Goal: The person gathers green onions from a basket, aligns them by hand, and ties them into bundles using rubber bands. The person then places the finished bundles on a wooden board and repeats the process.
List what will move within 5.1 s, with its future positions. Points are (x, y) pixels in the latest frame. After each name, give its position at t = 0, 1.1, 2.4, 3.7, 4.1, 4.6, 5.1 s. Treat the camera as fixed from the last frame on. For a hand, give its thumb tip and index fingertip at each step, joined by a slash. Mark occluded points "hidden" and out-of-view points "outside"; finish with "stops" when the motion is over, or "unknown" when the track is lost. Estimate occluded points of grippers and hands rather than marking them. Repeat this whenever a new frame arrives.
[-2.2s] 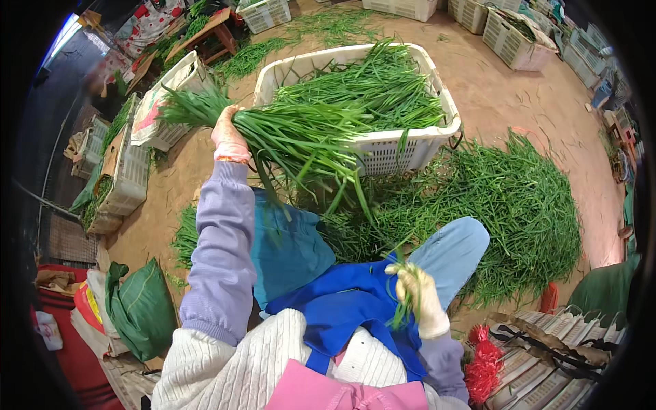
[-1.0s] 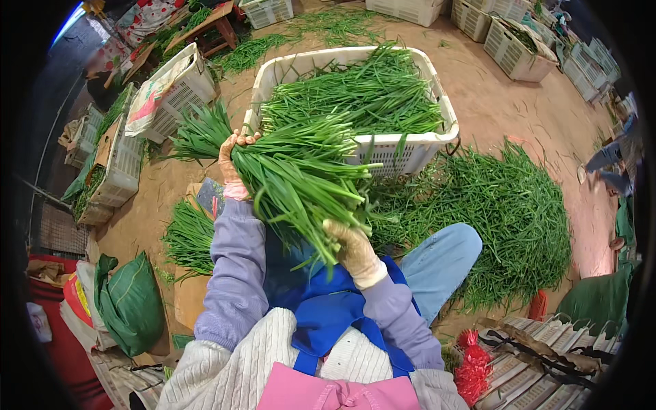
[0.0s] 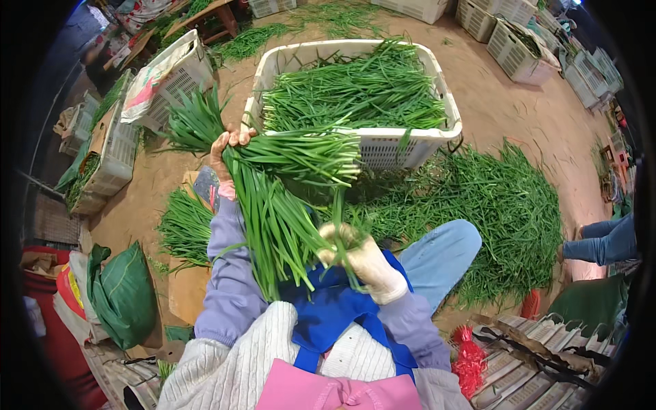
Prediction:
large bunch of green onions: (264, 174) (259, 182) (269, 207) (246, 181) (264, 189) (247, 193) (255, 191)
handful of loose onion leaves: (343, 236) (379, 198) (348, 180) (491, 172) hidden hidden hidden
left hand: (224, 135)/(228, 140) (217, 160)/(218, 148) (232, 211)/(234, 196) (187, 149)/(193, 132) (215, 154)/(220, 137) (195, 161)/(201, 143) (208, 155)/(213, 140)
right hand: (326, 257)/(326, 239) (369, 210)/(367, 208) (341, 185)/(325, 178) (489, 194)/(507, 177) (338, 220)/(328, 196) (398, 256)/(389, 253) (406, 170)/(398, 165)

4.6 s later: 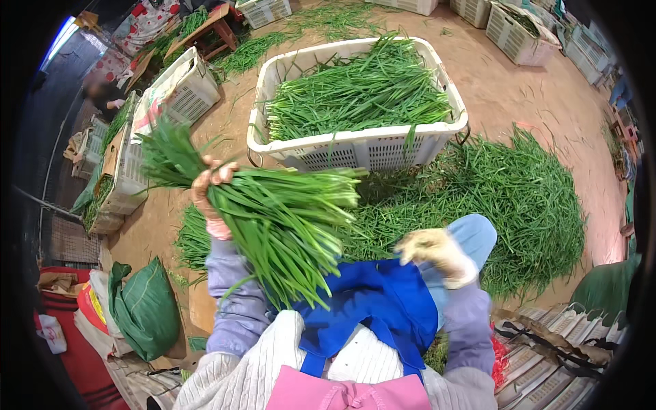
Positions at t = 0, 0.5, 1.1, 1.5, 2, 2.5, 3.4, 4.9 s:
large bunch of green onions: (256, 203) (262, 201) (249, 197) (248, 196) (253, 183) (254, 197) (259, 197) (261, 196)
left hand: (203, 176)/(208, 159) (214, 170)/(218, 156) (200, 164)/(204, 149) (198, 167)/(202, 151) (224, 161)/(230, 143) (205, 170)/(209, 154) (207, 167)/(209, 152) (216, 157)/(221, 139)
right hand: (410, 257)/(401, 254) (411, 169)/(402, 164) (388, 201)/(385, 193) (360, 199)/(353, 202) (335, 199)/(335, 198) (454, 194)/(440, 197) (350, 236)/(343, 228) (371, 215)/(369, 205)

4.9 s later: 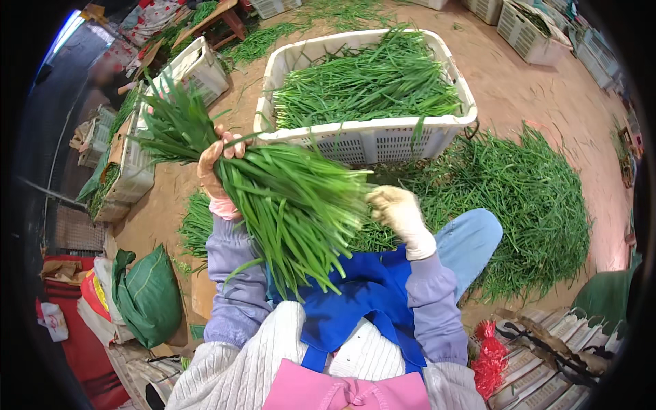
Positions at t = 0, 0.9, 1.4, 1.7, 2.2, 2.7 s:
large bunch of green onions: (261, 184) (291, 144) (265, 147) (276, 165) (286, 167) (265, 158)
left hand: (216, 145)/(222, 127) (296, 139)/(311, 129) (205, 129)/(216, 128) (222, 137)/(228, 133) (224, 145)/(235, 144) (210, 151)/(224, 147)
right hand: (373, 205)/(371, 196) (322, 220)/(315, 169) (427, 195)/(426, 185) (352, 167)/(361, 158) (361, 187)/(364, 163) (421, 214)/(433, 197)

